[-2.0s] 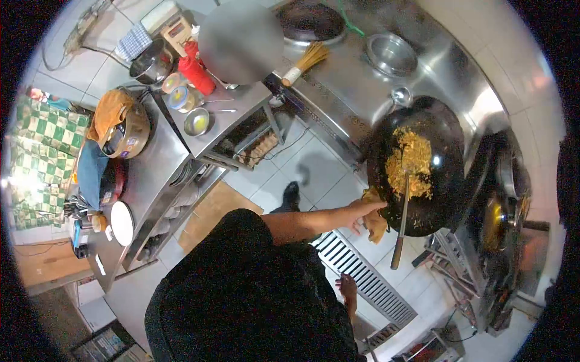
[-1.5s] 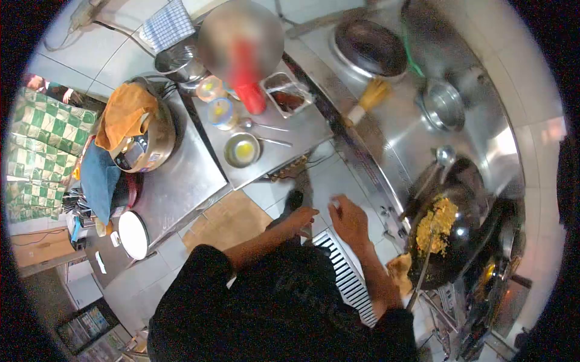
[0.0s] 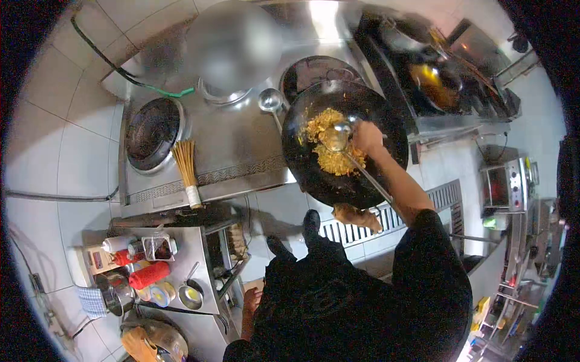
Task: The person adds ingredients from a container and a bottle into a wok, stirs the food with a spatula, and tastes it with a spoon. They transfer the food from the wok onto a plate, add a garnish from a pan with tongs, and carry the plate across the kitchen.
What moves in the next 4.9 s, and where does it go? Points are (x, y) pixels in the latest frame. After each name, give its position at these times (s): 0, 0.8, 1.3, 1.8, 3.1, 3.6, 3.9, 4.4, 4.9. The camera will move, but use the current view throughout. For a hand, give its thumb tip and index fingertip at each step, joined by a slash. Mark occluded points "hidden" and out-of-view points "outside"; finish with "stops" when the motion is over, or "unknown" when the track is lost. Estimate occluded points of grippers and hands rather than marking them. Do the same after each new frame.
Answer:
small metal spoon: (345, 127) (337, 126) (346, 129) (364, 140) (339, 356) outside outside outside outside
left hand: (254, 282)/(257, 286) (267, 287)/(275, 287) (264, 284)/(271, 285) (263, 278)/(258, 273) (254, 274)/(252, 272) (256, 274)/(252, 271) (257, 276)/(254, 272) (257, 278)/(253, 277) (245, 279)/(249, 280)
right hand: (356, 130)/(358, 127) (349, 121)/(351, 119) (359, 126)/(361, 126) (383, 139)/(386, 139) outside outside outside outside outside

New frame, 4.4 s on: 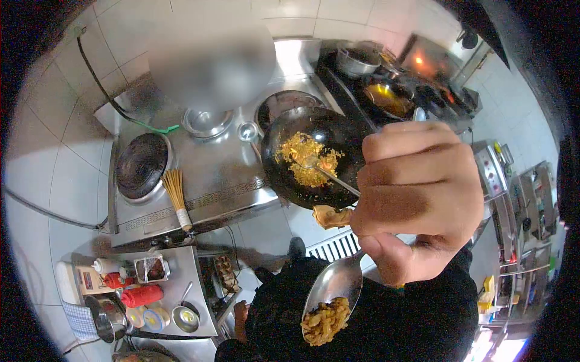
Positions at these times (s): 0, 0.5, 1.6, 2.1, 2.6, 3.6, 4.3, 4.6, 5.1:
small metal spoon: (333, 293) (313, 307) hidden (193, 292) (182, 287) (175, 288) stops
red squeeze bottle: (141, 296) (141, 296) (141, 296) (141, 296) (141, 296) (141, 296) (141, 296) (141, 296) (123, 296)
left hand: (251, 298)/(248, 297) (240, 299)/(244, 299) (246, 321)/(251, 319) (254, 332)/(257, 334) (268, 342)/(265, 340) (324, 228)/(329, 230) (292, 251)/(289, 248) (157, 281)/(143, 301) (111, 288)/(103, 299)
right hand: (372, 229)/(363, 220) (351, 242)/(344, 230) outside/(181, 357) (189, 278)/(190, 276) (188, 282)/(184, 279) (366, 259)/(360, 263) (386, 231)/(382, 233) (380, 254)/(379, 256) (418, 236)/(421, 233)

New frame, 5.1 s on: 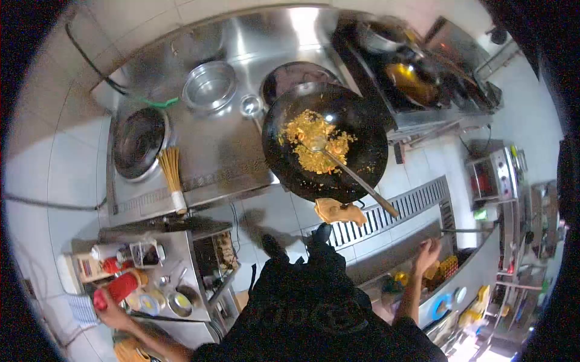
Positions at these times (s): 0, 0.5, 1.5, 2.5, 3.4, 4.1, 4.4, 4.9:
red squeeze bottle: (116, 291) (281, 185) (347, 138) (343, 134) (341, 131) (164, 253) (120, 290) (131, 282)
left hand: (105, 284)/(99, 294) (271, 194)/(239, 153) (218, 266)/(220, 263) (200, 267)/(203, 262) (202, 270)/(206, 267) (176, 267)/(154, 245) (119, 283)/(109, 287) (127, 275)/(121, 282)
right hand: (426, 238)/(429, 236) (309, 224)/(312, 160) (351, 150)/(347, 129) (346, 143)/(344, 123) (343, 141)/(342, 116) (216, 260)/(198, 230) (252, 251)/(247, 226) (322, 254)/(325, 245)

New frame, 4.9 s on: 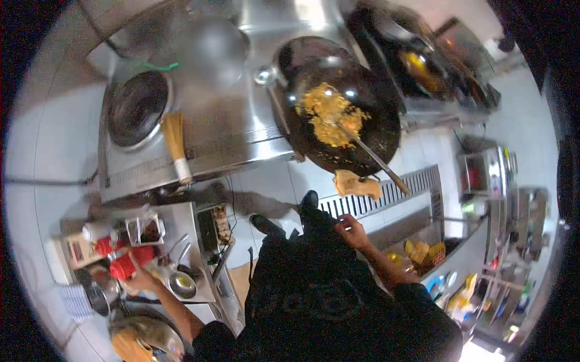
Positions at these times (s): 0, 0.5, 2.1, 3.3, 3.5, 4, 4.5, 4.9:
large black wok: (342, 116) (342, 116) (331, 54) (334, 58) (339, 46) (325, 54) (317, 63) (329, 49)
long metal spatula: (370, 152) (370, 152) (370, 152) (376, 56) (379, 57) (360, 67) (362, 70) (359, 47)
tan pot-holder cloth: (357, 185) (357, 185) (339, 104) (340, 109) (353, 92) (340, 105) (330, 119) (341, 96)
left hand: (127, 254)/(119, 263) (284, 205)/(285, 203) (337, 107)/(334, 98) (334, 105)/(334, 102) (358, 94)/(352, 88) (337, 98)/(332, 98) (325, 114)/(322, 116) (340, 95)/(339, 95)
right hand: (337, 225)/(339, 216) (373, 210)/(370, 212) (345, 161)/(345, 157) (394, 74)/(390, 64) (397, 71)/(396, 67) (382, 79)/(373, 70) (381, 94)/(376, 72) (384, 65)/(374, 56)

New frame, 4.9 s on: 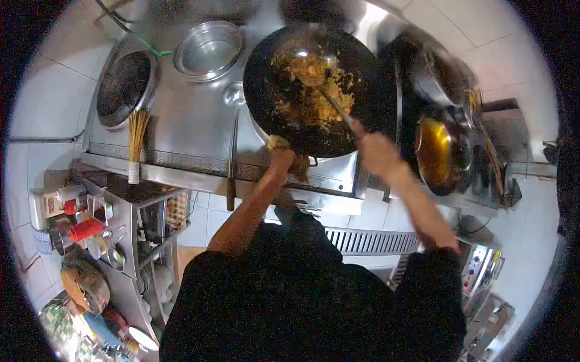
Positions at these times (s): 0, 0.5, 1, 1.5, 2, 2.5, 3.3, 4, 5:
large black wok: (311, 91) (312, 94) (311, 107) (311, 130) (305, 141) (298, 149) (300, 126) (309, 121) (301, 139)
long metal spatula: (337, 108) (382, 97) (330, 127) (335, 175) (329, 211) (325, 202) (332, 165) (335, 155) (355, 183)
tan pot-holder cloth: (294, 160) (295, 167) (298, 176) (293, 217) (284, 214) (280, 227) (286, 214) (292, 193) (270, 210)
left hand: (292, 159)/(297, 156) (293, 158)/(294, 157) (289, 154)/(291, 155) (295, 204)/(300, 200) (280, 202)/(287, 196) (282, 212)/(283, 201) (284, 203)/(284, 194) (290, 187)/(294, 182) (277, 187)/(280, 181)
right hand: (368, 145)/(361, 126) (407, 110)/(401, 101) (376, 156)/(376, 146) (357, 228)/(362, 222) (347, 252)/(354, 248) (345, 243)/(349, 235) (339, 216)/(347, 216) (346, 189)/(350, 181) (369, 207)/(376, 207)

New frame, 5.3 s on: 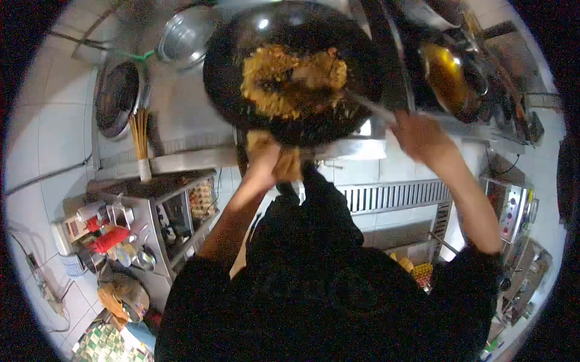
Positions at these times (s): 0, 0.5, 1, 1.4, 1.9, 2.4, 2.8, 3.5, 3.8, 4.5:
large black wok: (292, 72) (298, 50) (297, 40) (296, 42) (299, 38) (301, 37) (302, 40) (303, 45) (302, 66) (311, 79)
long metal spatula: (361, 100) (343, 68) (395, 35) (358, 58) (313, 52) (319, 57) (351, 23) (321, 58) (338, 110) (341, 152)
tan pot-holder cloth: (282, 158) (293, 121) (301, 115) (301, 117) (307, 114) (304, 114) (306, 116) (304, 117) (308, 154) (299, 150)
left hand: (284, 138)/(287, 125) (290, 111)/(291, 104) (291, 100)/(294, 100) (288, 105)/(292, 104) (302, 103)/(303, 102) (299, 105)/(299, 104) (297, 107)/(297, 103) (294, 103)/(300, 101) (302, 143)/(303, 137) (296, 140)/(300, 137)
right hand: (389, 120)/(399, 123) (386, 74)/(389, 73) (430, 17)/(432, 12) (395, 49)/(388, 49) (349, 88)/(339, 61) (352, 71)/(346, 49) (404, 27)/(402, 22) (366, 93)/(374, 85) (378, 166)/(382, 154) (357, 163)/(335, 179)

